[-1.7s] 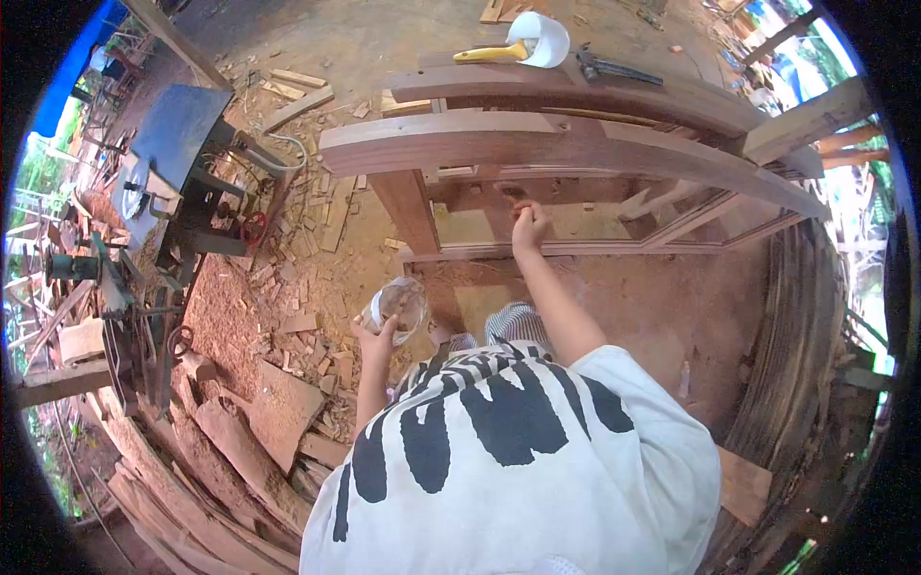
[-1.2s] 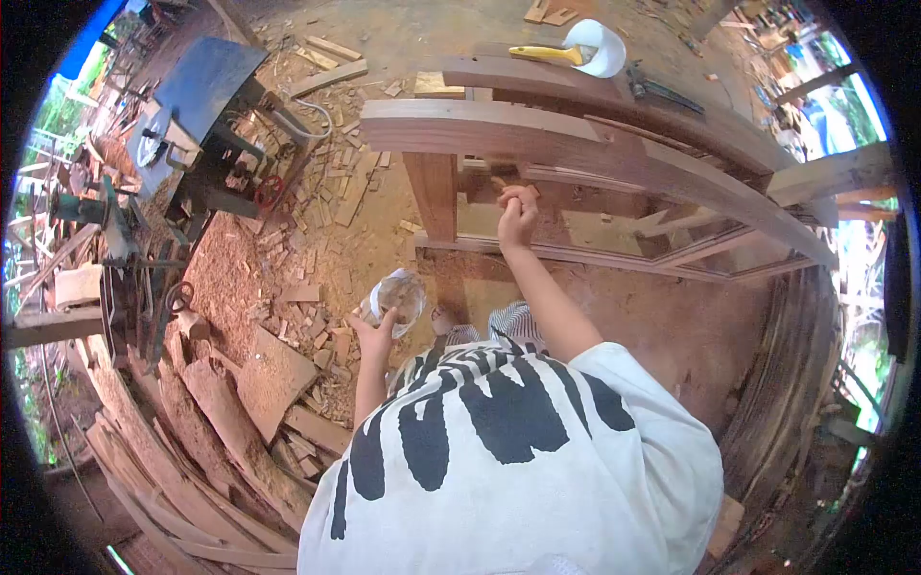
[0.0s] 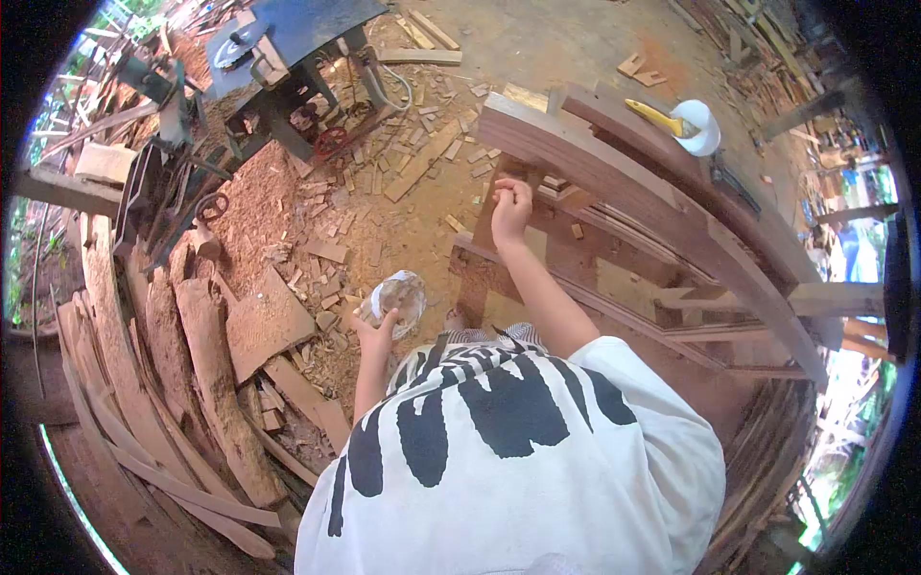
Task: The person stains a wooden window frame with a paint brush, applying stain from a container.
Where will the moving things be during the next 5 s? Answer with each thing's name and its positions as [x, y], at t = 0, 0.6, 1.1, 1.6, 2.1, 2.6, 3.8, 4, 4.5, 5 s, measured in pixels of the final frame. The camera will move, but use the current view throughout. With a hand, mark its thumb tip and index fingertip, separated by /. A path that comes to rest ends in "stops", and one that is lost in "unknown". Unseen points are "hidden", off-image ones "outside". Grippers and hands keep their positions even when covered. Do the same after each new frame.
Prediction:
clear plastic stain container: [396, 303] [378, 316] [386, 313] [470, 291] [515, 291] [550, 288] [588, 287] [567, 292] [562, 309] [650, 370]
paint brush with orange wooden handle: [508, 180] [475, 158] [486, 192] [469, 292] [597, 277] [747, 290] [723, 242] [770, 302] [650, 332] [681, 384]
left hand: [394, 312]/[361, 309] [379, 323]/[345, 323] [384, 322]/[354, 322] [453, 304]/[439, 278] [508, 294]/[486, 279] [549, 285]/[524, 270] [589, 288]/[561, 264] [567, 295]/[536, 272] [558, 311]/[538, 284] [648, 371]/[644, 344]
right hand: [502, 190]/[499, 187] [470, 172]/[465, 167] [479, 199]/[476, 193] [481, 300]/[475, 289] [607, 293]/[604, 282] [728, 300]/[732, 290] [715, 276]/[718, 272] [761, 314]/[760, 308] [667, 343]/[666, 334] [683, 386]/[683, 374]

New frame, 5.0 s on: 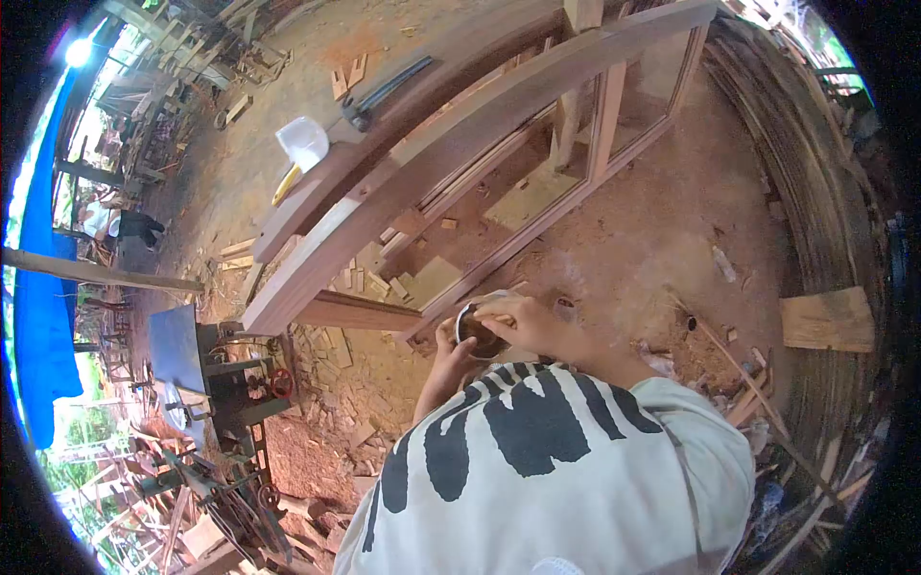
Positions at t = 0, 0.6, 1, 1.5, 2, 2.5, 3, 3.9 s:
clear plastic stain container: [485, 325] [560, 268] [519, 264] [490, 278] [493, 255] [469, 258] [479, 227] [548, 170]
paint brush with orange wooden handle: [488, 323] [583, 257] [570, 165] [534, 83] [523, 109] [602, 61] [502, 134] [569, 140]
left hand: [472, 338]/[455, 317] [558, 279]/[527, 271] [521, 274]/[487, 279] [490, 286]/[461, 298] [490, 259]/[460, 270] [465, 263]/[437, 275] [477, 228]/[449, 241] [545, 184]/[515, 189]
right hand: [488, 325]/[480, 314] [591, 258]/[581, 252] [592, 168]/[583, 162] [559, 100]/[549, 97] [536, 129]/[530, 127] [608, 82]/[600, 76] [530, 153]/[517, 148] [581, 126]/[570, 130]

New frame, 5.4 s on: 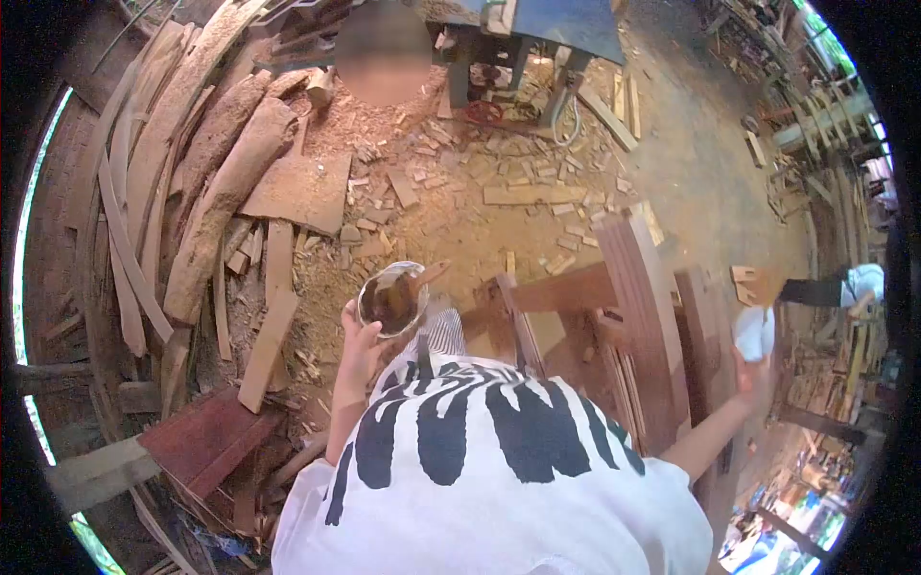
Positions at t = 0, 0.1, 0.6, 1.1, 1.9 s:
clear plastic stain container: [393, 299] [384, 254] [510, 84] [596, 32] [689, 41]
paint brush with orange wooden handle: [419, 282] [412, 237] [531, 84] [613, 39] [697, 45]
white plastic cup: [754, 332] [761, 317] [786, 282] [808, 251] [830, 233]
paint brush with yellow handle: [764, 292] [781, 280] [799, 252] [817, 225] [839, 216]
left hand: [379, 326]/[364, 295] [368, 277]/[354, 249] [492, 87]/[478, 76] [585, 26]/[578, 23] [687, 37]/[676, 33]
right hand: [770, 342]/[765, 326] [774, 329]/[768, 317] [797, 270]/[793, 275] [819, 233]/[815, 245] [838, 215]/[835, 225]

